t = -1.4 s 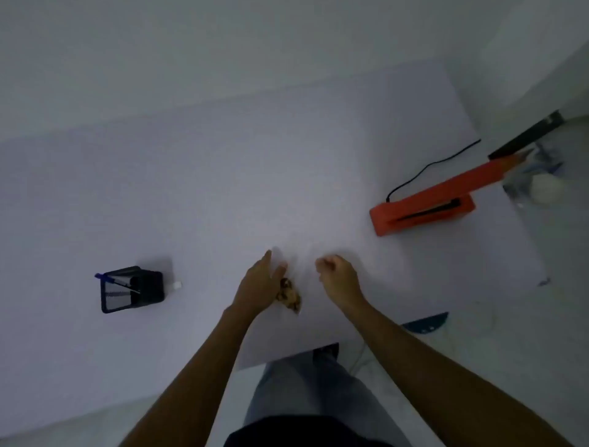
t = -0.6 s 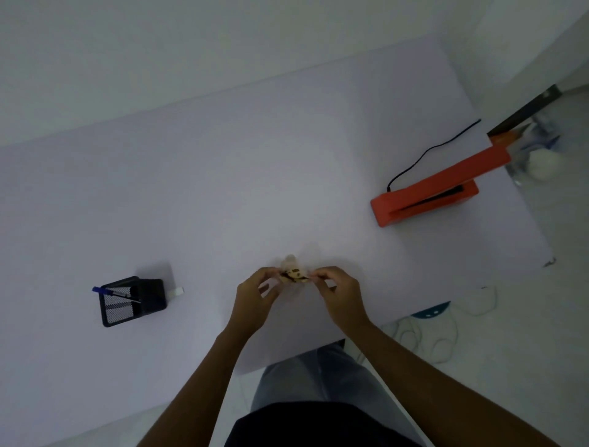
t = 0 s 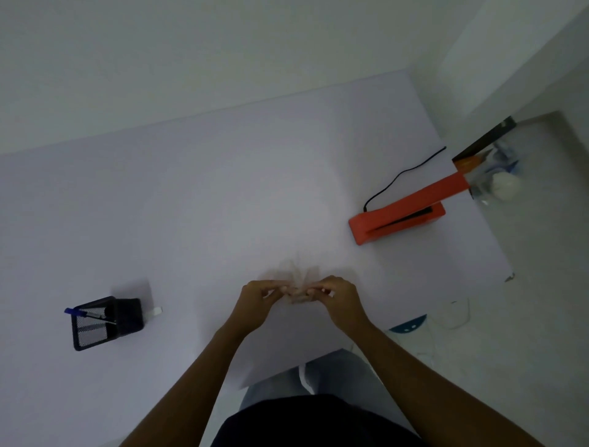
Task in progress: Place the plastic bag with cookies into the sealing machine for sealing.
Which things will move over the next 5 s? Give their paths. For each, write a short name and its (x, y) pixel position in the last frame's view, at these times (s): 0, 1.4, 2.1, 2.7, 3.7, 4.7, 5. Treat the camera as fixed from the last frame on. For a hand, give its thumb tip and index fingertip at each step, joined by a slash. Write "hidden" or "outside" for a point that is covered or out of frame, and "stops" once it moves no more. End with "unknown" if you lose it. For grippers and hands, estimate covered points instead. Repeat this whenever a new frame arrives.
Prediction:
clear plastic bag of cookies: (298, 289) (422, 245) (417, 243) stops
left hand: (284, 287)/(290, 281) (401, 230)/(403, 233) (390, 230)/(393, 232) (396, 231)/(397, 233) (385, 227)/(381, 233) (386, 228)/(389, 231) (385, 228)/(389, 232)
right hand: (311, 291)/(307, 287) (422, 232)/(417, 237) (421, 220)/(413, 222) (422, 222)/(416, 227) stops

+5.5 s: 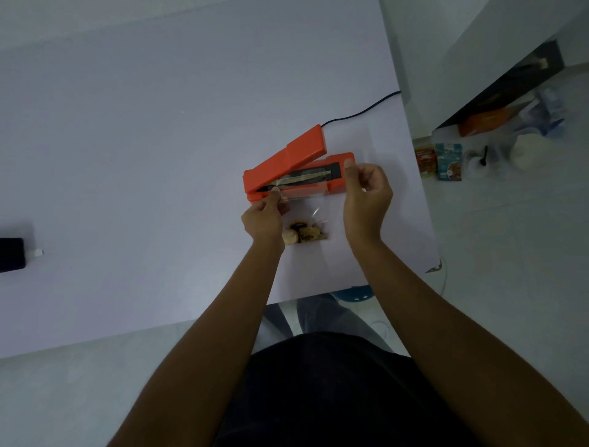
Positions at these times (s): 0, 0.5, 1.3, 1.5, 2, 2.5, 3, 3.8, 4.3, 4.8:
clear plastic bag of cookies: (304, 217) (305, 216) (305, 216) (304, 215) (304, 217) (305, 216) (305, 216) (303, 217) (304, 210) (322, 182)
orange heat sealer: (301, 176) (301, 171) (301, 176) (300, 176) (300, 178) (300, 177) (300, 176) (275, 173) (296, 176) (294, 175)
left hand: (276, 193)/(280, 198) (277, 192)/(280, 199) (277, 194)/(282, 199) (279, 195)/(282, 200) (278, 195)/(282, 201) (278, 194)/(282, 201) (277, 195)/(282, 201) (276, 190)/(281, 197) (273, 186)/(278, 188) (309, 163)/(313, 164)
right hand: (350, 165)/(348, 176) (335, 137)/(342, 146) (357, 154)/(354, 172) (357, 158)/(354, 176) (355, 161)/(351, 171) (355, 162)/(354, 166) (355, 163)/(352, 169) (298, 143)/(261, 121) (341, 187)/(347, 159) (341, 187)/(342, 160)

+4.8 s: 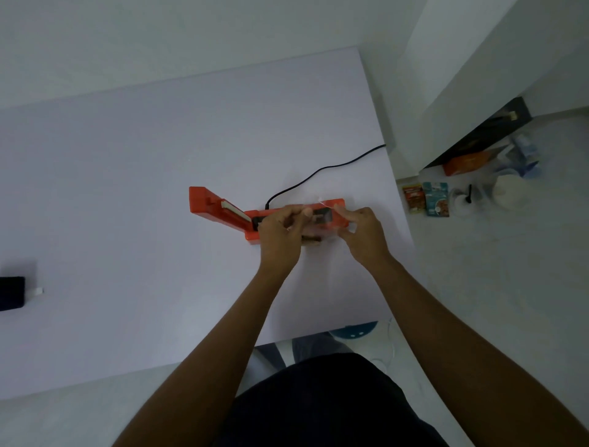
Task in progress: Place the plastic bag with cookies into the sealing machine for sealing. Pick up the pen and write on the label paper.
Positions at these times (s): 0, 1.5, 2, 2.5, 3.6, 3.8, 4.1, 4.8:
clear plastic bag of cookies: (316, 229) (123, 277) stops
black mesh pen holder: (11, 293) (11, 293) (11, 293) (11, 293) outside outside stops
left hand: (304, 212)/(308, 212) (102, 281)/(102, 278) (68, 289)/(70, 281) outside outside outside outside outside
right hand: (334, 230)/(334, 205) (133, 274)/(136, 280) (129, 273)/(147, 261) outside outside outside outside (12, 270)/outside

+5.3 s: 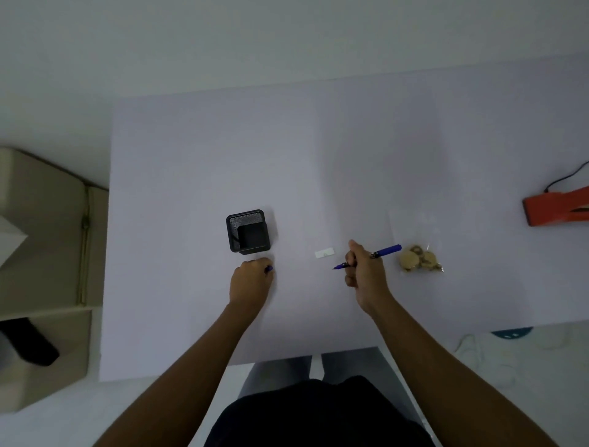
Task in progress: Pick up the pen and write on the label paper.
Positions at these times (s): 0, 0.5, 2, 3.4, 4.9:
blue marker pen: (367, 257) (371, 246) (338, 262) (341, 261) (343, 259)
left hand: (268, 269)/(268, 272) (283, 271)/(270, 252) (321, 264)/(318, 266) (323, 262)/(315, 273) (326, 264)/(316, 272)
right hand: (350, 245)/(352, 263) (352, 235)/(355, 252) (334, 259)/(327, 253) (332, 249)/(332, 270) (335, 249)/(336, 267)

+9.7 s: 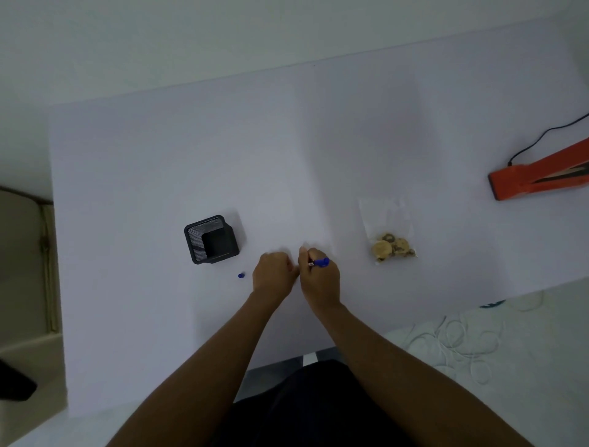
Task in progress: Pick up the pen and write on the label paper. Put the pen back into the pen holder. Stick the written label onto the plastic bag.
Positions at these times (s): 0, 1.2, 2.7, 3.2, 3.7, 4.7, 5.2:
blue marker pen: (316, 264) (270, 263) (122, 191) (188, 237) (191, 133) stops
small blue pen cap: (241, 275) (228, 257) (114, 203) hidden hidden hidden hidden
black mesh pen holder: (212, 240) (212, 240) (212, 240) (211, 240) (208, 170) (205, 137) (205, 137)
left hand: (295, 263)/(289, 276) (224, 259)/(234, 259) (87, 198)/(91, 239) (188, 230)/(181, 250) (197, 168)/(193, 161) (313, 263)/(305, 267) (310, 264)/(304, 265)
right hand: (305, 249)/(306, 269) (271, 238)/(254, 255) (200, 175)/(200, 201) (226, 234)/(231, 241) (223, 165)/(226, 174) (330, 257)/(325, 252) (337, 272)/(327, 262)

